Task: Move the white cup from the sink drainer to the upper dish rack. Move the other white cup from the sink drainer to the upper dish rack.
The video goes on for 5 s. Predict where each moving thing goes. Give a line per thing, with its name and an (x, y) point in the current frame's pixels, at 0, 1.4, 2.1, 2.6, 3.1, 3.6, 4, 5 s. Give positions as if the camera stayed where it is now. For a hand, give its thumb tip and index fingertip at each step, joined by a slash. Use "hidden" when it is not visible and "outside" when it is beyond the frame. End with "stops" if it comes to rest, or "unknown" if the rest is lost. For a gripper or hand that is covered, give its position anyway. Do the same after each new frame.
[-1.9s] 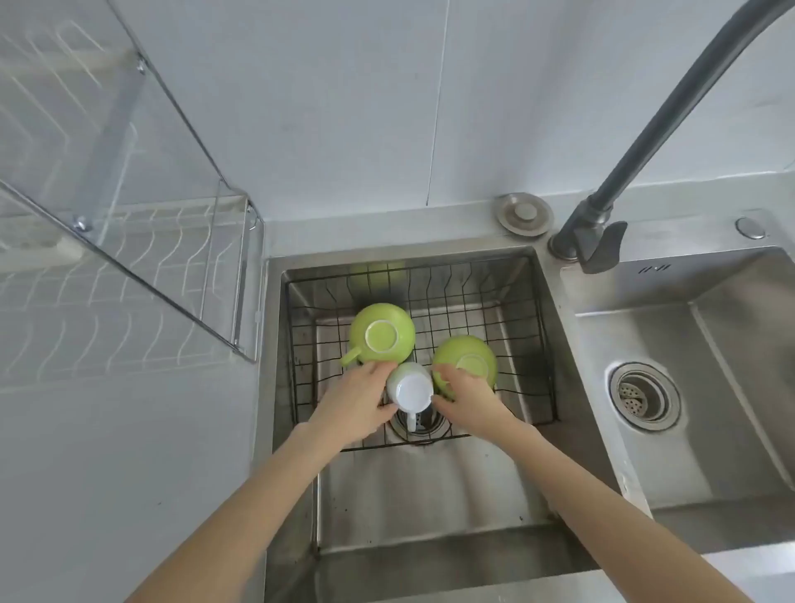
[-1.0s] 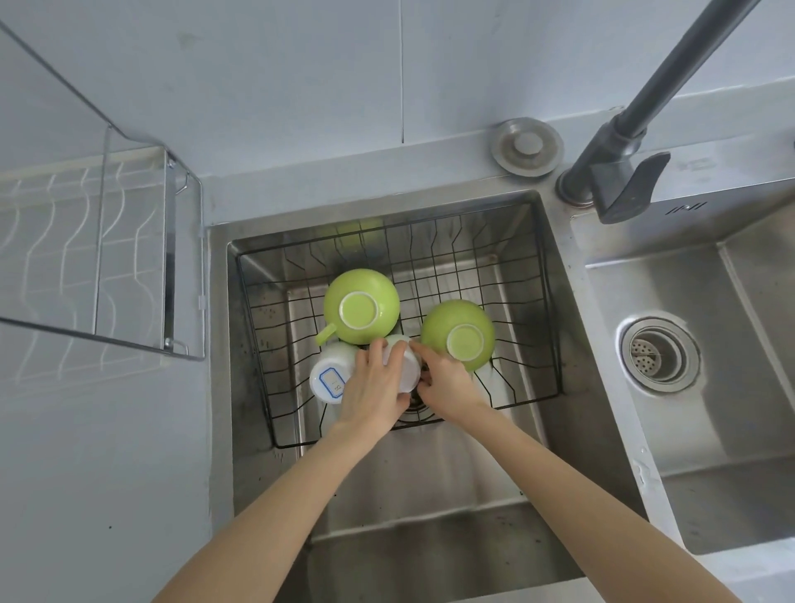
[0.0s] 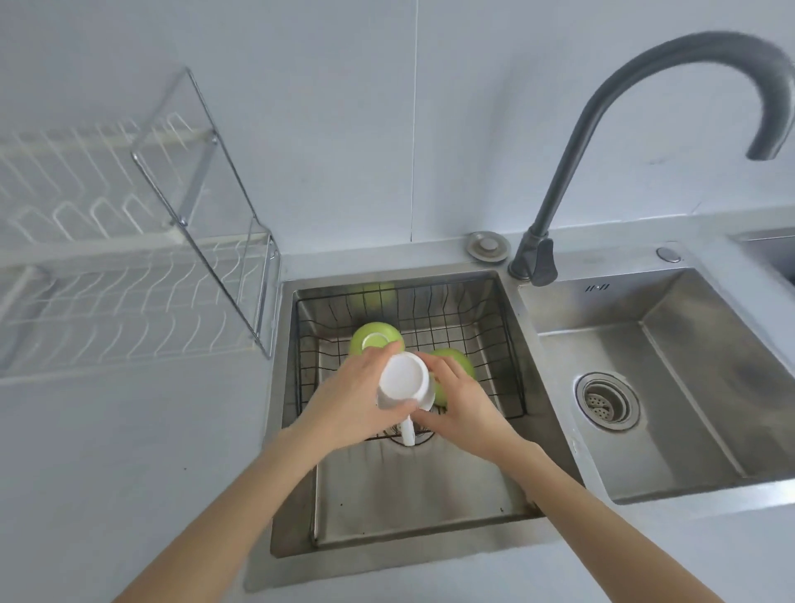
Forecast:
plain white mug: (406, 384) outside (121, 178) (130, 185) (136, 188) stops
left hand: (414, 394)/(406, 335) outside (97, 177)/(111, 133) (98, 181)/(113, 132) outside (121, 120)/(97, 5) (249, 192)/(228, 100) (337, 366)/(330, 344)
right hand: (404, 409)/(408, 354) outside (104, 189)/(120, 132) (126, 188)/(134, 140) (96, 114)/(58, 7) (256, 159)/(238, 35) (331, 220)/(330, 121) (365, 369)/(374, 334)

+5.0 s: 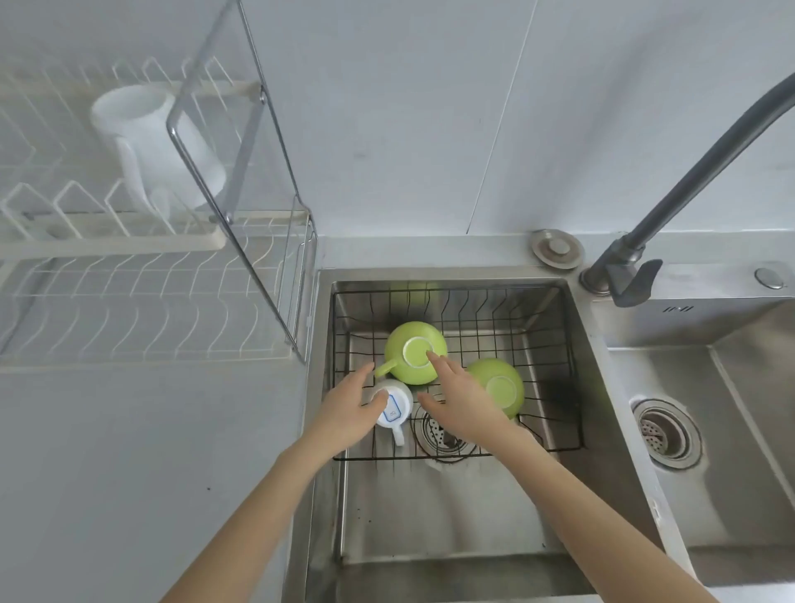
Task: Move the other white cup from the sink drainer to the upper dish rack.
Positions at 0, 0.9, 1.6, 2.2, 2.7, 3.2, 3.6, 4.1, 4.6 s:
white mug with blue label: (391, 404) (390, 405) (411, 403) (391, 405) (264, 378) outside outside (13, 128) (60, 159)
left hand: (387, 388)/(376, 356) (377, 417)/(386, 398) (407, 429)/(400, 371) (404, 477)/(386, 387) (186, 497)/(187, 356) outside outside outside outside
right hand: (416, 391)/(426, 347) (398, 400)/(404, 384) (423, 392)/(415, 402) (415, 446)/(394, 391) (257, 447)/(262, 319) outside outside outside outside/(22, 102)

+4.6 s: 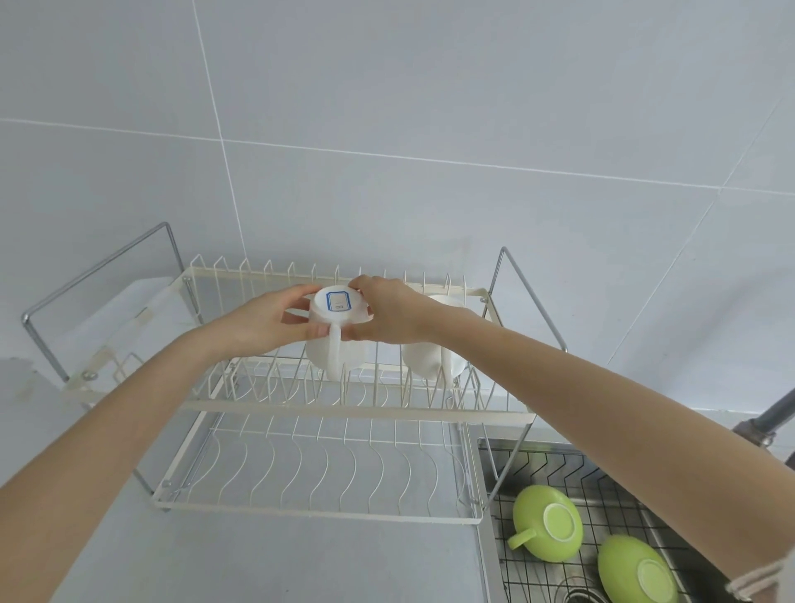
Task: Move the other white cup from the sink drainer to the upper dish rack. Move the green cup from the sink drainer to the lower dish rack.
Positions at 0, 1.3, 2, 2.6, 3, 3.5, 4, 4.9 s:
green cup: (637, 573) (637, 573) (637, 573) (637, 573) (637, 573) (634, 571) (629, 569) (684, 578)
left hand: (333, 329)/(343, 291) (606, 372)/(594, 280) (744, 493)/(704, 412) (718, 531)/(668, 470) (680, 567)/(634, 524) (654, 583)/(613, 555) (642, 579)/(603, 552) (693, 576)/(651, 551)
right hand: (338, 333)/(351, 297) (661, 408)/(636, 323) outside/(760, 430) (745, 544)/(715, 489) (701, 571)/(687, 540) (663, 582)/(657, 555) (650, 576)/(652, 554) (710, 571)/(703, 540)

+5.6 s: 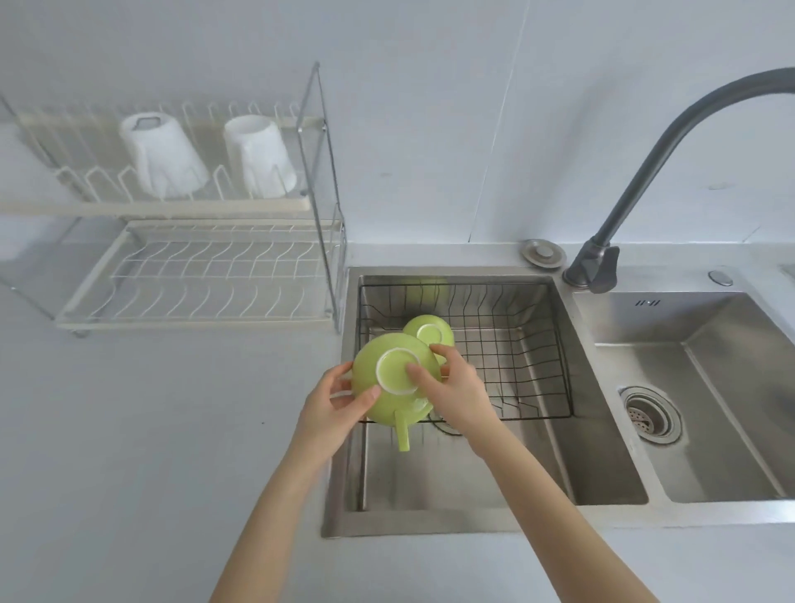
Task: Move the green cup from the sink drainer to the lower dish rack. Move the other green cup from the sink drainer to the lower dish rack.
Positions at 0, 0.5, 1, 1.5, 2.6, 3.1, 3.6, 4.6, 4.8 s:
green cup: (396, 379) (281, 363) (258, 298) (280, 275) stops
left hand: (380, 390)/(357, 362) (264, 386)/(247, 343) (240, 311)/(223, 268) (266, 272)/(261, 258) (247, 298)/(244, 271) (294, 354)/(295, 313) (384, 364)/(379, 324) (430, 333)/(418, 314) (427, 334)/(413, 317)
right hand: (401, 361)/(422, 341) (285, 346)/(316, 329) (261, 283)/(294, 264) (288, 254)/(312, 246) (266, 299)/(294, 272) (320, 356)/(346, 315) (413, 368)/(433, 328) (441, 355)/(454, 349) (439, 348)/(448, 351)

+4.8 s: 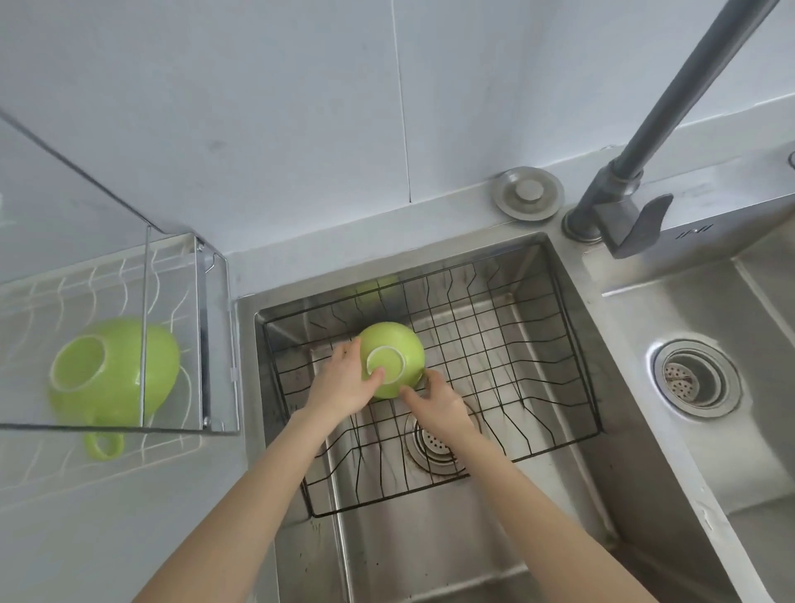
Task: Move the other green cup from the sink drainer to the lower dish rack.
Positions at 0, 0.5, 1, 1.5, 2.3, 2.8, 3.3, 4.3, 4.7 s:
green cup: (114, 373) (114, 373) (114, 373) (114, 373) (114, 373) (114, 373) (114, 373) (103, 380) (101, 387)
green cup: (391, 359) (390, 364) (388, 394) (337, 506) (41, 588) outside outside outside (0, 416)
left hand: (383, 365)/(360, 334) (385, 359)/(357, 335) (379, 404)/(352, 362) (312, 580)/(275, 487) outside outside outside outside outside
right hand: (403, 384)/(418, 371) (402, 372)/(422, 369) (405, 405)/(428, 391) (351, 515)/(381, 473) outside/(82, 525) outside outside (61, 420)/(96, 325) (64, 428)/(97, 333)

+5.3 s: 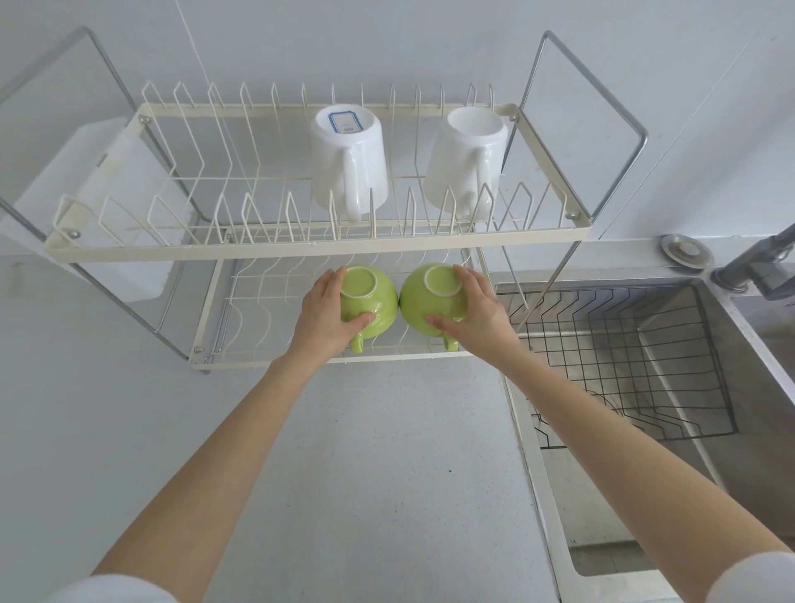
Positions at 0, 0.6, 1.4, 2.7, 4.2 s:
white mug with blue label: (349, 162) (349, 162) (349, 162) (349, 162) (385, 167)
left hand: (372, 314)/(341, 265) (371, 313)/(341, 264) (389, 337)/(366, 283) (383, 127)/(358, 68) (401, 149)/(379, 100)
right hand: (428, 316)/(454, 262) (426, 315)/(455, 259) (444, 348)/(461, 269) (470, 148)/(476, 60) (435, 151)/(454, 101)

